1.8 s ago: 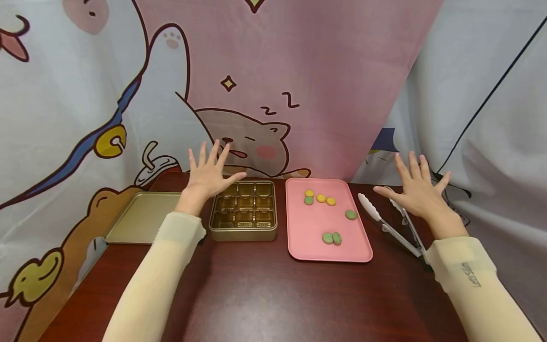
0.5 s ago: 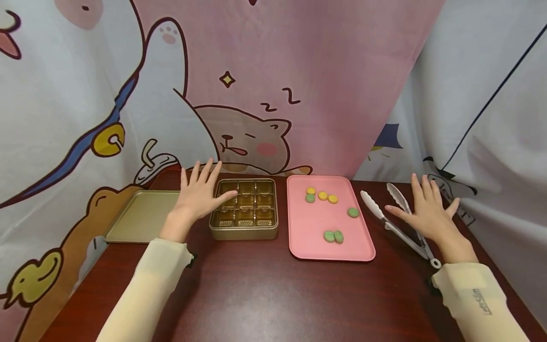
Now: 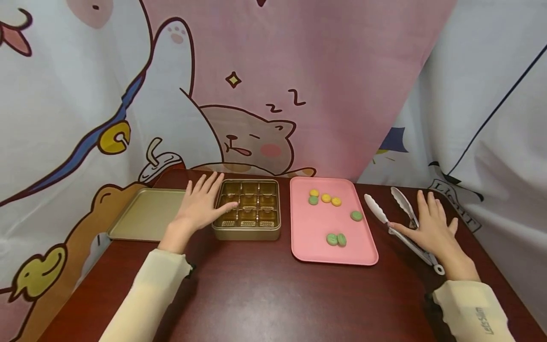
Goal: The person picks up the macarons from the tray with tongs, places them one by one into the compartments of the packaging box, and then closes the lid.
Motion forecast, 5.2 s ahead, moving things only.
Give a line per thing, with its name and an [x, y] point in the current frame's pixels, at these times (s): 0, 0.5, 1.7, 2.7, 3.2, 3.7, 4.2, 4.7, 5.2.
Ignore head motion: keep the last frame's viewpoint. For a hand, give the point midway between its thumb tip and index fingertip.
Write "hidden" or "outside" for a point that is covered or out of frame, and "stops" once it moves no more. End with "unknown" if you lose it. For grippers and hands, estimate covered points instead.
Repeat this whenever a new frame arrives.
metal tongs with white tips: [403, 234] [403, 234] [405, 230] [407, 223] [405, 240] [396, 253] [392, 251] [391, 249] [388, 246]
green macaron: [342, 240] [342, 240] [342, 240] [342, 240] [342, 240] [342, 240] [343, 238] [343, 233] [339, 229]
left hand: [235, 188] [233, 197] [226, 215] stops
right hand: [414, 207] [417, 216] [415, 228] [417, 226] [412, 245] [404, 259] [400, 257] [399, 255] [397, 249]

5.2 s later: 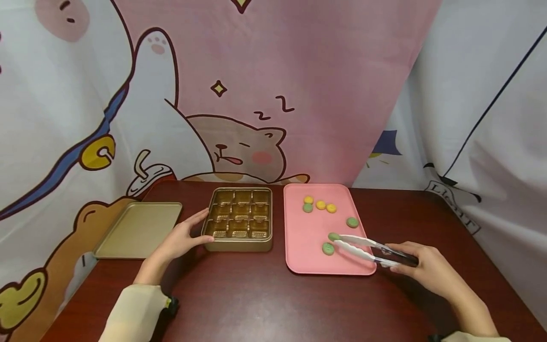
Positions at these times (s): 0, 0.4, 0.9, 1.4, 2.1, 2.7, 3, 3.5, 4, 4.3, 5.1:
metal tongs with white tips: [384, 255] [378, 249] [365, 245] [333, 241] [313, 237] [308, 235] [318, 232] [351, 240] [375, 259] stops
green macaron: [333, 237] [328, 232] [314, 228] [284, 228] [266, 226] [256, 235] stops
right hand: [394, 257] [388, 251] [373, 247] [344, 244] [324, 240] [319, 237] [326, 235] [362, 241] [384, 261] stops

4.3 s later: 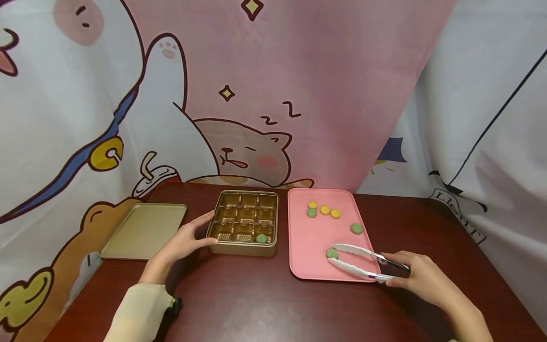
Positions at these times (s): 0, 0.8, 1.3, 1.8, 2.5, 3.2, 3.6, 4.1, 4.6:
metal tongs with white tips: [379, 266] [381, 266] [375, 261] [363, 251] [335, 237] [315, 230] [310, 226] [306, 224] [312, 220]
green macaron: [332, 254] [332, 251] [328, 244] [317, 233] [292, 218] [273, 214] [269, 211] [268, 210] [265, 223]
right hand: [390, 271] [391, 271] [388, 263] [375, 253] [345, 239] [324, 230] [318, 227] [315, 226] [323, 221]

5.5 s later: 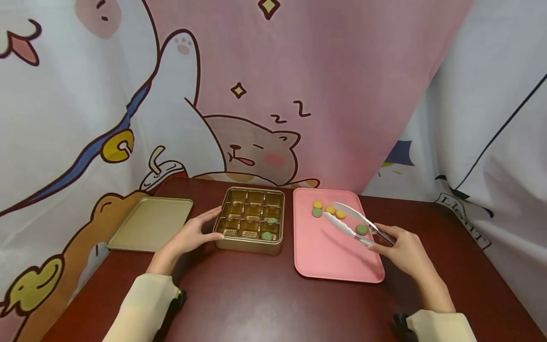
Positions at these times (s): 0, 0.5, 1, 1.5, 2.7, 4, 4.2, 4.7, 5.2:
metal tongs with white tips: [368, 233] [404, 253] [402, 253] [402, 252] [397, 263] [374, 251] [373, 247] [361, 235] [339, 219]
green macaron: [362, 230] [362, 230] [362, 230] [359, 231] [362, 245] [338, 233] [336, 228] [326, 217] [306, 204]
right hand: [378, 236] [412, 255] [412, 256] [411, 256] [409, 263] [384, 252] [383, 247] [371, 237] [349, 221]

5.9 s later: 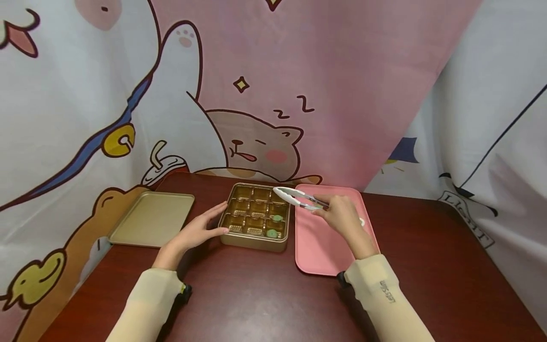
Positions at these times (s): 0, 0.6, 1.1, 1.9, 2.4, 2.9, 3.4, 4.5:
metal tongs with white tips: [310, 202] [311, 202] [330, 204] [354, 223] [353, 225] [353, 227] [352, 223] [346, 213]
green macaron: [280, 191] [278, 203] stops
green macaron: [319, 208] [319, 208] [319, 208] [319, 208] [320, 208] [319, 209] [318, 205] [309, 195]
right hand: [318, 205] [319, 204] [341, 207] [366, 226] [364, 229] [364, 229] [364, 227] [356, 216]

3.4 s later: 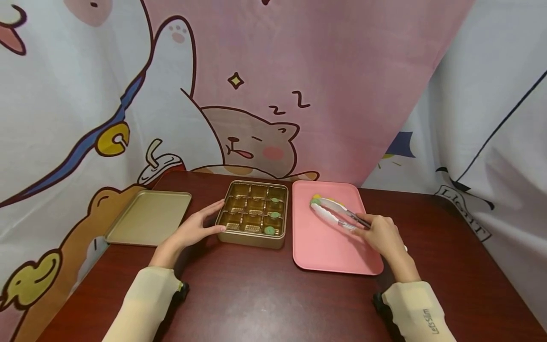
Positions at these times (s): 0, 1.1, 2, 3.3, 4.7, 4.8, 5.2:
metal tongs with white tips: [350, 219] [343, 209] [324, 203] [296, 200] [343, 209] [348, 212] [367, 219]
green macaron: [315, 201] [306, 192] [289, 186] [263, 187] [257, 199] stops
right hand: [361, 223] [353, 212] [334, 204] [307, 203] [355, 211] [361, 214] [378, 222]

